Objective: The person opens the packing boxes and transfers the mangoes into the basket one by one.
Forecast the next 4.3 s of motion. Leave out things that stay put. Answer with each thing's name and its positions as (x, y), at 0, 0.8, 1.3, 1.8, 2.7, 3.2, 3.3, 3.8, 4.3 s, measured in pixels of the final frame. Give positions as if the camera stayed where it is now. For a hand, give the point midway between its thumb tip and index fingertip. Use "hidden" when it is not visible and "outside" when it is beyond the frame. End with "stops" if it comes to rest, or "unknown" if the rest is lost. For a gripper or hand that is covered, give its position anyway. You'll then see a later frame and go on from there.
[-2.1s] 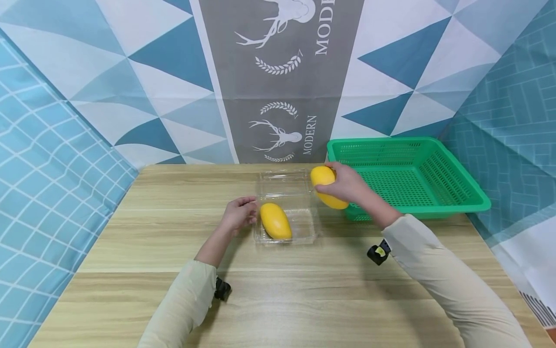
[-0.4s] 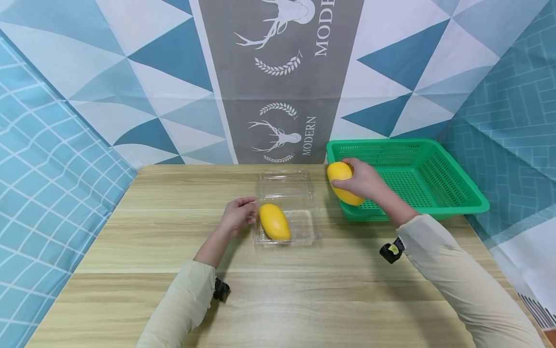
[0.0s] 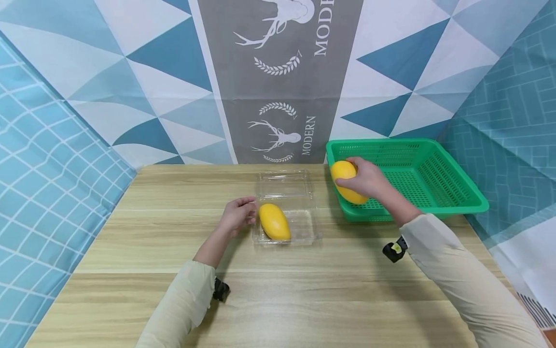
yellow mango: (349, 183) (360, 180) (367, 181) (375, 182) (382, 183) (387, 183) (388, 184) stops
right hand: (338, 170) (349, 168) (356, 168) (366, 167) (374, 169) (380, 170) (381, 170) (384, 169) (386, 169)

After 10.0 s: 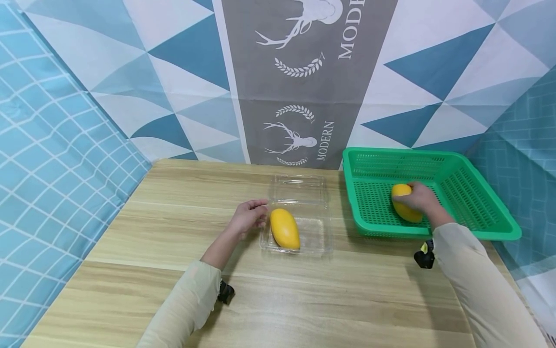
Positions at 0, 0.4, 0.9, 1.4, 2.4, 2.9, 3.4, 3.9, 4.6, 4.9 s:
right hand: (400, 192) (400, 192) (404, 188) (407, 187) (408, 178) unknown

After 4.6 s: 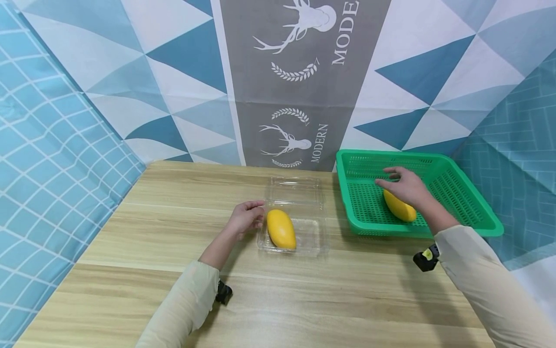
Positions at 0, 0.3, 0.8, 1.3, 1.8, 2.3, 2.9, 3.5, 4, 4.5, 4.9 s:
right hand: (377, 174) (374, 174) (368, 174) (363, 175) (356, 178) (344, 181) (330, 186) (322, 192) (314, 197) (309, 202) (306, 204)

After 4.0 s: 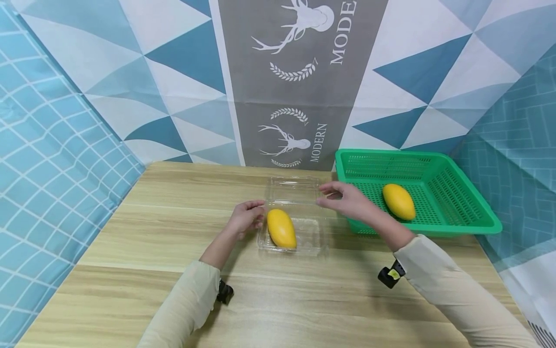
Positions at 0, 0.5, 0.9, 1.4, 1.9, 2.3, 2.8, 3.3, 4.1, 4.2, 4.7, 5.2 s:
right hand: (313, 196) (308, 201) (306, 204) (300, 208) (294, 212) (289, 216) (283, 217) (278, 218) (275, 219) (274, 219) (273, 219) (269, 220)

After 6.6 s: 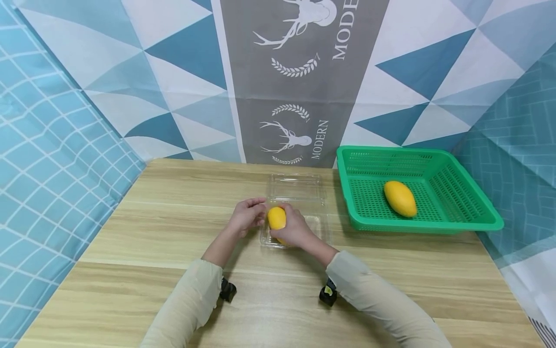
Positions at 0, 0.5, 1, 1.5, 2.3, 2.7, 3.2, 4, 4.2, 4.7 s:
yellow mango: (281, 225) (283, 224) (286, 221) (291, 217) (302, 206) (310, 199) (316, 196) (326, 191) (331, 189) (339, 186)
right hand: (269, 220) (272, 218) (275, 215) (281, 211) (291, 200) (299, 194) (306, 190) (316, 184) (320, 181) (329, 177)

